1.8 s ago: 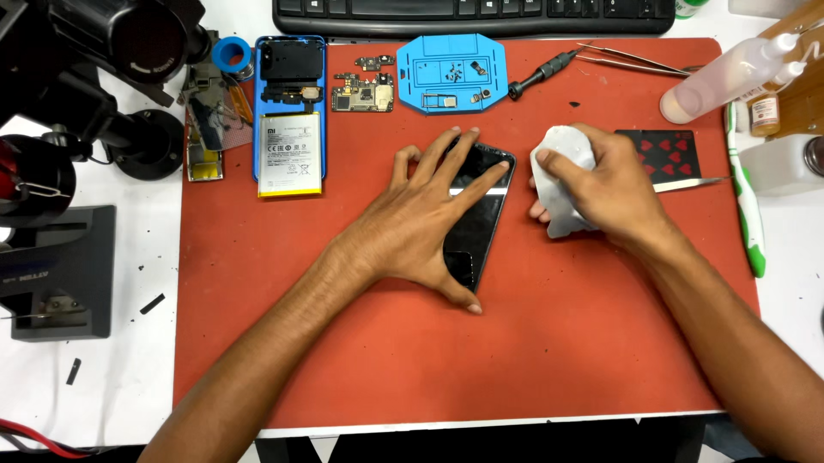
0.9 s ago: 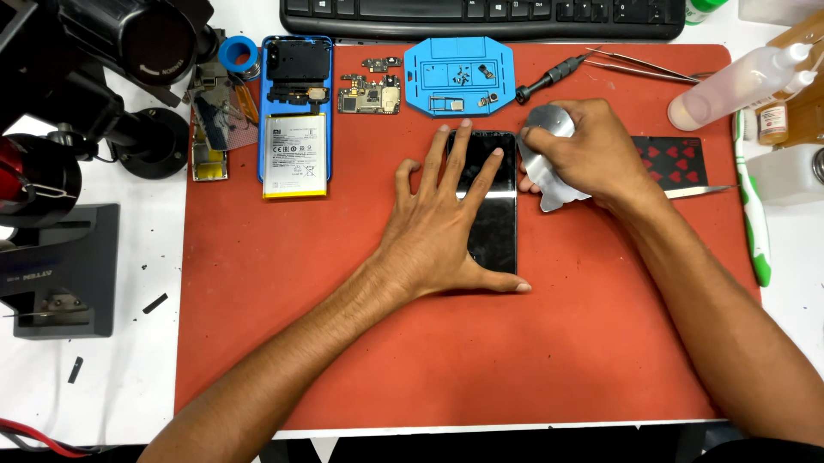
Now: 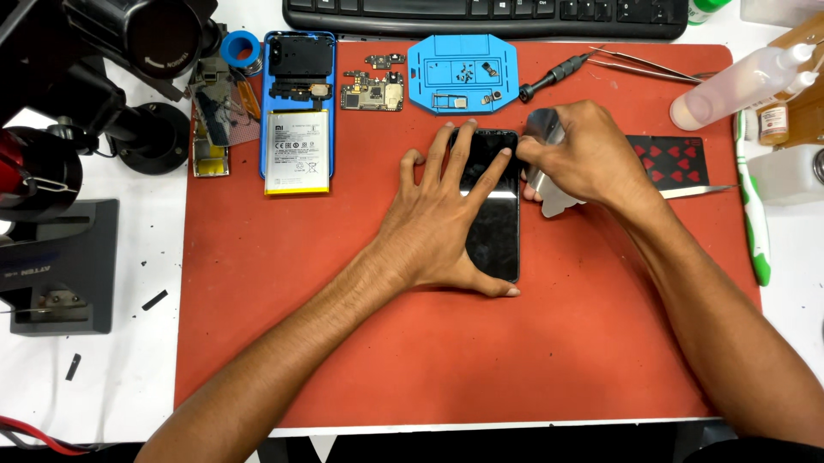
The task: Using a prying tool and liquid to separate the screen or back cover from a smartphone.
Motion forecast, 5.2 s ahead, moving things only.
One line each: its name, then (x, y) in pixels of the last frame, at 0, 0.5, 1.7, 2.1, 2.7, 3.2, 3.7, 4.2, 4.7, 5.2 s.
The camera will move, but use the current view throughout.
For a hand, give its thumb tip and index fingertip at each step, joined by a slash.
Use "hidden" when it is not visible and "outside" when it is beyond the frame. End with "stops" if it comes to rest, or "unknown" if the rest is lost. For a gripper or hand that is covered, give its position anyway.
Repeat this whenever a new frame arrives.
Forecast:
flat metal prying tool: (550, 163) (542, 180) (538, 296) (546, 303) (579, 216) (545, 160) (543, 162) (541, 169) (548, 183) (552, 179)
left hand: (513, 298)/(508, 150) (514, 297)/(507, 149) (517, 293)/(504, 151) (518, 293)/(505, 151) (517, 295)/(506, 150) (519, 298)/(505, 152) (518, 298)/(504, 152) (520, 297)/(505, 150) (518, 295)/(505, 150) (513, 292)/(536, 171)
right hand: (527, 144)/(538, 163) (520, 159)/(543, 179) (521, 270)/(536, 296) (521, 276)/(531, 300) (564, 182)/(561, 195) (526, 128)/(536, 149) (523, 128)/(532, 156) (527, 145)/(533, 171) (518, 141)/(542, 180) (707, 129)/(771, 153)

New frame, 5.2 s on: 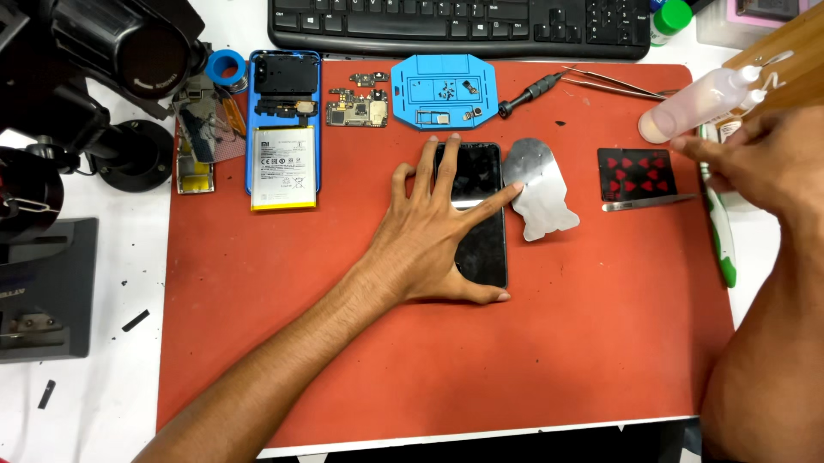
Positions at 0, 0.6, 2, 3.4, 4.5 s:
flat metal prying tool: (539, 190) (539, 190) (539, 190) (510, 155) (517, 160)
translucent needle-tip squeeze bottle: (695, 104) (641, 122) (569, 202) (516, 238) (519, 236)
left hand: (500, 300)/(519, 182) (508, 308)/(516, 176) (479, 283)/(458, 134) (439, 173)/(428, 178) (450, 179)/(439, 175)
right hand: (675, 141)/(733, 163) (621, 131)/(662, 90) (536, 212)/(547, 163) (488, 234)/(514, 192) (493, 220)/(519, 198)

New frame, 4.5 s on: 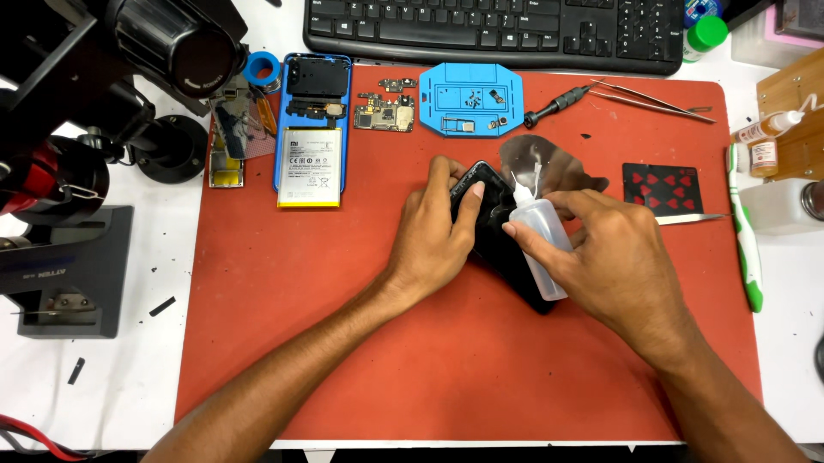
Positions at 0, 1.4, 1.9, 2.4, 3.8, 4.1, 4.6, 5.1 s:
black smartphone: (502, 238) (503, 241) (491, 248) (494, 256) stops
flat metal prying tool: (550, 171) (547, 170) (565, 201) stops
translucent needle-tip squeeze bottle: (542, 246) (552, 244) (603, 211) (558, 228) (521, 255) (522, 255) (523, 255) (531, 247)
left hand: (475, 186)/(464, 181) (474, 186)/(462, 191) (440, 191)/(466, 175) (482, 168)/(484, 164) (498, 179)/(520, 181) (498, 177)/(520, 180) (500, 181)/(521, 181) (512, 185)/(525, 174)
right hand: (515, 229)/(543, 208) (526, 229)/(554, 202) (600, 195)/(608, 155) (548, 237)/(571, 176) (498, 263)/(536, 206) (499, 263)/(538, 206) (498, 263)/(539, 205) (507, 254)/(547, 199)

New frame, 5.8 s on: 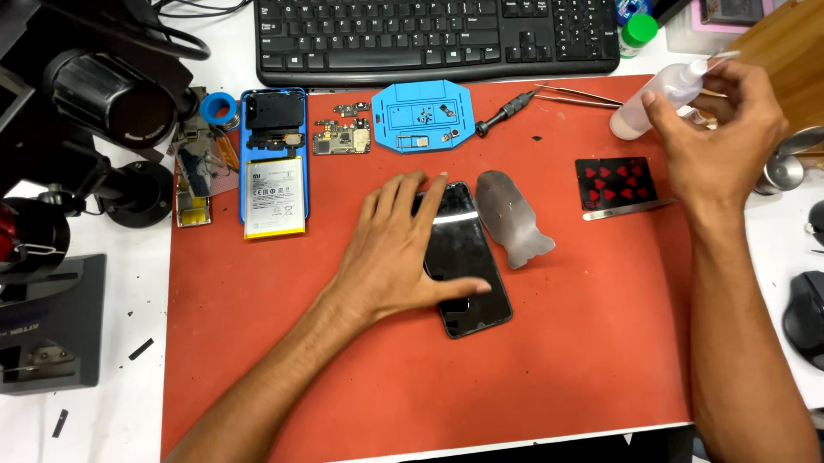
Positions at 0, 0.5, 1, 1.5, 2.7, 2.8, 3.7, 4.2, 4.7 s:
black smartphone: (461, 258) (473, 255) (471, 241) stops
flat metal prying tool: (514, 220) (514, 220) (513, 205) (502, 194) (497, 201) (497, 203) (501, 241) (507, 255) (515, 279)
left hand: (485, 285)/(442, 177) (483, 337)/(461, 194) (483, 321)/(464, 185) (486, 320)/(463, 190) (489, 321)/(464, 186) stops
right hand: (648, 93)/(703, 70) (574, 160)/(603, 185) (489, 182)/(509, 199) (484, 163)/(511, 184) (482, 178)/(497, 195) (483, 181)/(514, 198) (496, 223)/(515, 238) (493, 234)/(532, 249) (497, 258)/(527, 282)

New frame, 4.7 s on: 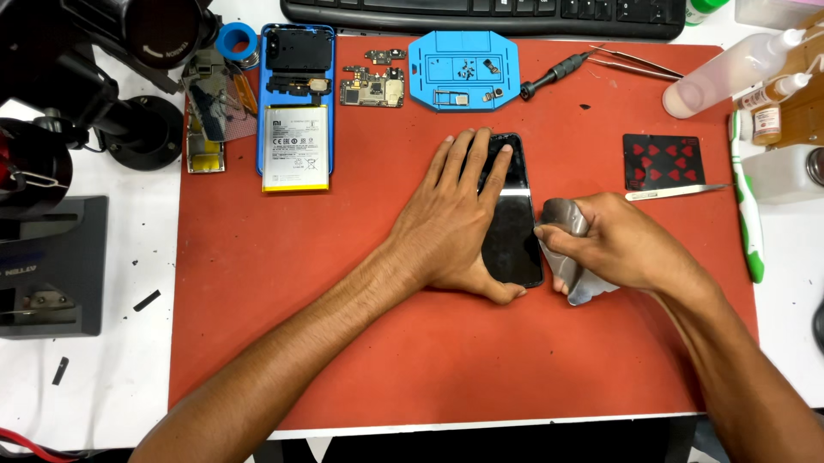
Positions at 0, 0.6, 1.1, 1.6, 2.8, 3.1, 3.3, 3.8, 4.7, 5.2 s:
black smartphone: (505, 212) (506, 211) (505, 211) (480, 188) (483, 196) stops
flat metal prying tool: (572, 252) (574, 282) (581, 293) (562, 266) (542, 145) (542, 143) (541, 144) (541, 173) (558, 277) (558, 181)
left hand: (522, 295)/(507, 151) (523, 295)/(506, 147) (520, 297)/(508, 150) (495, 273)/(482, 126) (494, 281)/(492, 134) (495, 281)/(493, 133) (495, 281)/(493, 134) (494, 279)/(493, 133) (496, 282)/(496, 136) (500, 287)/(501, 132)
right hand: (535, 231)/(567, 259) (540, 259)/(566, 289) (549, 277)/(582, 299) (543, 245)/(551, 271) (513, 121)/(523, 140) (512, 119)/(518, 136) (513, 122)/(518, 140) (518, 155)/(544, 170) (532, 259)/(538, 282) (528, 155)/(541, 180)

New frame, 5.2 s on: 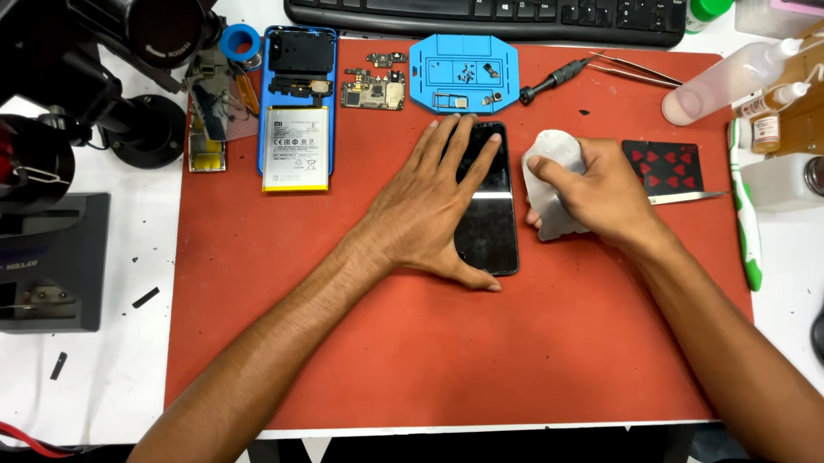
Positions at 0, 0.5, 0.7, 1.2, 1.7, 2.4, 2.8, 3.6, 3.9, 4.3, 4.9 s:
flat metal prying tool: (556, 186) (567, 180) (563, 184) (556, 195) (548, 207) (541, 211) (542, 201) (529, 152) (532, 151) (531, 151) (529, 178)
left hand: (497, 291)/(500, 136) (493, 287)/(520, 174) (489, 289)/(517, 170) (485, 292)/(516, 172) (483, 292)/(513, 175) (483, 293)/(516, 176) (482, 294)/(516, 176) (494, 288)/(484, 138) stops
right hand: (527, 160)/(539, 185) (544, 152)/(551, 172) (536, 154)/(547, 180) (527, 175)/(539, 199) (508, 256)/(534, 225) (508, 257)/(524, 225) (505, 232)/(527, 212) (502, 128)/(505, 149) (504, 127)/(505, 140) (504, 126)/(504, 142) (506, 162)/(528, 178)

